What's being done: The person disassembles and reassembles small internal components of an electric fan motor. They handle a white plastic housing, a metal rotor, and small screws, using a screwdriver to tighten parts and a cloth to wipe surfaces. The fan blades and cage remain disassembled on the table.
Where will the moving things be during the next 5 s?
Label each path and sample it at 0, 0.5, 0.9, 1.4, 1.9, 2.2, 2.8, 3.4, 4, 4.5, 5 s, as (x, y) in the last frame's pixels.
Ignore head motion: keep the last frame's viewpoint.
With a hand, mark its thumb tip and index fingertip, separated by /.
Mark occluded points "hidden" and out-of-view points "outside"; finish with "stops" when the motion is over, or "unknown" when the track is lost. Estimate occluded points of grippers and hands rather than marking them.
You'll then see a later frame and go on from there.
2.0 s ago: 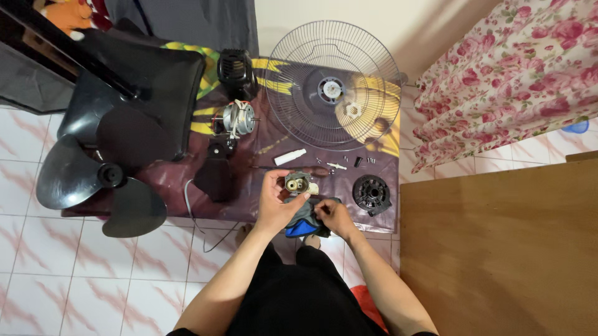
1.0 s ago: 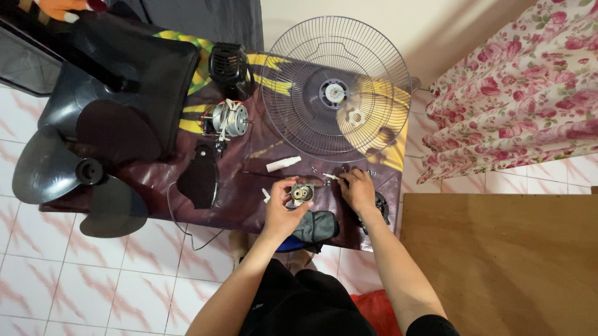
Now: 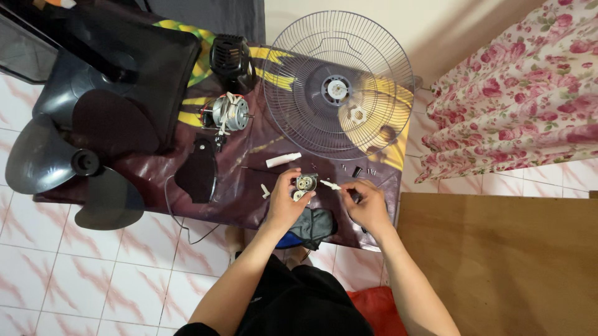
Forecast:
gray metal gearbox housing: (305, 183) (275, 179) (263, 179) (267, 182) (263, 180) (262, 180) (269, 178) stops
white plastic gear shaft: (331, 185) (331, 189) (327, 191) (319, 193) (314, 195) (314, 197) (358, 197) (332, 196) (325, 201) (323, 202) (316, 199)
left hand: (312, 194)/(299, 174) (283, 188)/(270, 168) (271, 187)/(258, 167) (273, 193)/(265, 168) (270, 190)/(260, 166) (271, 192)/(258, 164) (324, 174)/(323, 172) (326, 199)/(326, 186) (319, 208)/(318, 198) (319, 209)/(318, 197) (308, 204)/(309, 199)
right hand: (343, 192)/(344, 187) (341, 196)/(343, 192) (337, 198)/(338, 196) (328, 199)/(330, 197) (324, 202)/(326, 199) (325, 204)/(327, 202) (364, 206)/(366, 204) (341, 202)/(342, 197) (335, 196)/(333, 192) (332, 198)/(330, 194) (338, 190)/(336, 183)

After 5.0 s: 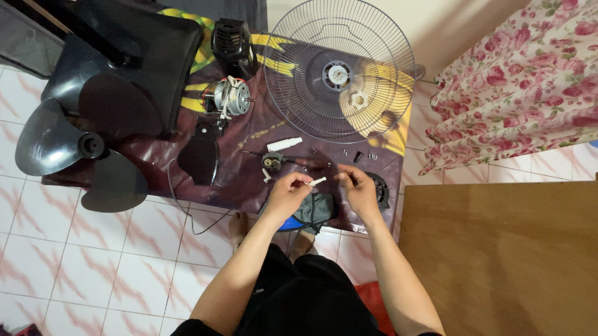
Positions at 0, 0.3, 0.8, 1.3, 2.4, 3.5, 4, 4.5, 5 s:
white plastic gear shaft: (318, 181) (308, 176) (305, 171) (314, 167) (318, 166) (301, 162) (292, 158) (286, 166) (280, 161)
left hand: (311, 187)/(312, 182) (301, 182)/(304, 180) (299, 179)/(300, 176) (306, 176)/(309, 174) (312, 175)/(312, 175) (293, 165)/(302, 167) (282, 164)/(286, 168) (277, 167)/(283, 171) (267, 167)/(277, 162)
right hand: (341, 175)/(338, 168) (328, 177)/(332, 174) (322, 176)/(329, 176) (314, 175)/(316, 174) (343, 158)/(346, 155) (313, 170)/(316, 169) (295, 172)/(297, 170) (293, 173)/(298, 166) (284, 168)/(288, 163)

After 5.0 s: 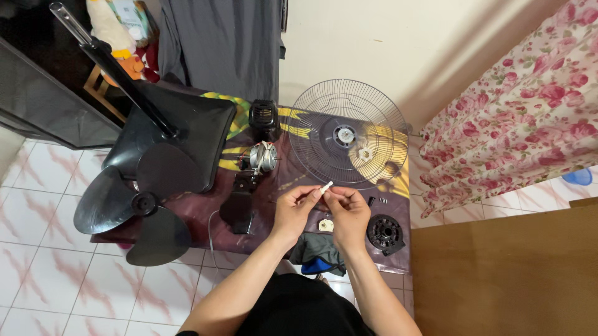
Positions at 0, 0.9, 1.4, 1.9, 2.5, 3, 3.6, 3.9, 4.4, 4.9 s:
gray metal gearbox housing: (302, 201) (302, 201) (302, 201) (302, 201) (299, 207) (299, 189) (303, 181) (307, 176) (305, 170) (311, 172)
white plastic gear shaft: (326, 188) (304, 196) (309, 206) (305, 205) (306, 208) (310, 192) hidden hidden hidden hidden
left hand: (318, 192)/(323, 189) (291, 198)/(294, 194) (298, 205)/(300, 201) (287, 213)/(285, 195) (296, 217)/(299, 200) (300, 197)/(303, 179) (306, 189)/(310, 166) (310, 186)/(315, 160) (311, 183)/(313, 154) (310, 186)/(310, 159)
right hand: (329, 193)/(331, 190) (299, 201)/(303, 193) (306, 209)/(309, 204) (304, 208)/(306, 202) (305, 211)/(304, 202) (307, 195)/(307, 186) (319, 187)/(315, 181) (320, 182)/(319, 176) (327, 176)/(320, 159) (321, 177)/(323, 176)

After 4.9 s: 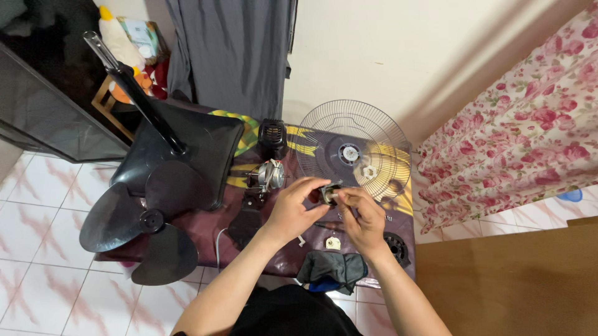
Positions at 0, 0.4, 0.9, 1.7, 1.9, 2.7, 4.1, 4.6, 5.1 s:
gray metal gearbox housing: (329, 193) (324, 194) (317, 194) (322, 198) (322, 200) (321, 211) (324, 209) stops
white plastic gear shaft: hidden (318, 197) (311, 198) (316, 202) (316, 203) (309, 218) stops
left hand: (327, 207)/(327, 180) (322, 207)/(320, 183) (315, 208)/(311, 187) (319, 212)/(317, 188) (321, 212)/(316, 189) (317, 218)/(319, 194) (325, 220)/(327, 192) stops
right hand: (338, 198)/(340, 197) (358, 204)/(354, 194) (324, 263)/(320, 257) (325, 259)/(320, 255) (323, 255)/(320, 247) (328, 211)/(328, 207) (339, 203)/(337, 210) (343, 203)/(340, 205) (338, 204)/(339, 207)

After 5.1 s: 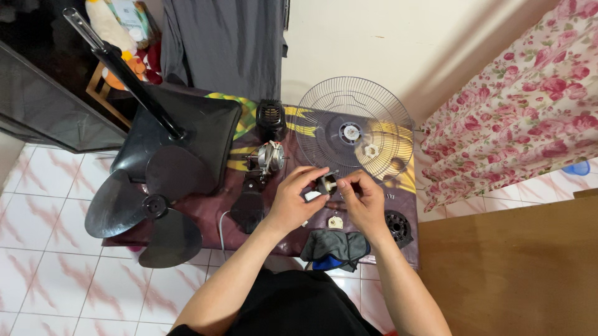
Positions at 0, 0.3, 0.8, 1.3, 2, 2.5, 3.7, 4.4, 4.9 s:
gray metal gearbox housing: (327, 184) (327, 181) (315, 190) (303, 196) (291, 200) (289, 198) (300, 194) (304, 170) (320, 163)
white plastic gear shaft: (312, 195) (312, 193) (309, 192) (298, 198) (287, 201) (285, 199) (294, 194) (290, 164) (303, 155)
small white plastic crank: (303, 219) (303, 219) (303, 219) (303, 219) (303, 219) (303, 219) (303, 217) (327, 198) (336, 185)
left hand: (327, 197)/(328, 169) (326, 196)/(323, 168) (313, 203)/(312, 178) (302, 209)/(300, 187) (290, 213)/(289, 190) (287, 212)/(286, 189) (301, 208)/(294, 187) (296, 177)/(294, 167) (310, 167)/(307, 157)
right hand: (340, 183)/(341, 185) (344, 184)/(344, 183) (317, 246)/(313, 233) (313, 240)/(313, 236) (316, 241)/(310, 233) (310, 230)/(310, 227) (299, 225)/(306, 215) (332, 197)/(330, 193) (344, 189)/(342, 181)

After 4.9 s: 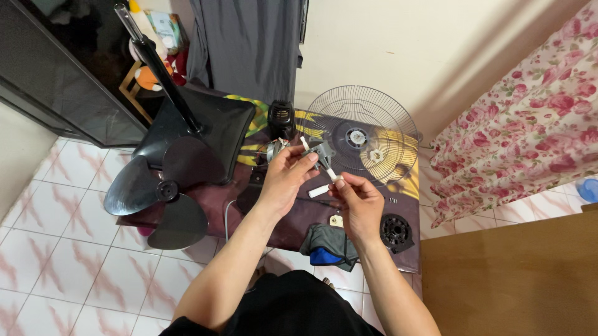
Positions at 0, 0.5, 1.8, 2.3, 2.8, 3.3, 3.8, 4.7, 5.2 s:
gray metal gearbox housing: (321, 154) (327, 162) (342, 196) (342, 197) (345, 196) (345, 197) (343, 196) (340, 199) (338, 192)
white plastic gear shaft: (306, 146) (315, 152) (335, 201) (338, 206) (342, 208) (342, 210) (339, 206) (334, 201) (332, 194)
left hand: (311, 156)/(310, 149) (325, 167)/(317, 154) (337, 210)/(334, 184) (335, 212)/(335, 189) (338, 210)/(338, 190) (338, 212)/(338, 193) (337, 211)/(334, 191) (337, 211)/(334, 184) (338, 207)/(332, 177)
right hand: (343, 182)/(342, 175) (345, 183)/(344, 176) (354, 202)/(349, 194) (354, 200)/(357, 193) (359, 196)/(360, 193) (354, 198)/(360, 193) (357, 201)/(360, 190) (347, 201)/(349, 193) (350, 201)/(349, 194)

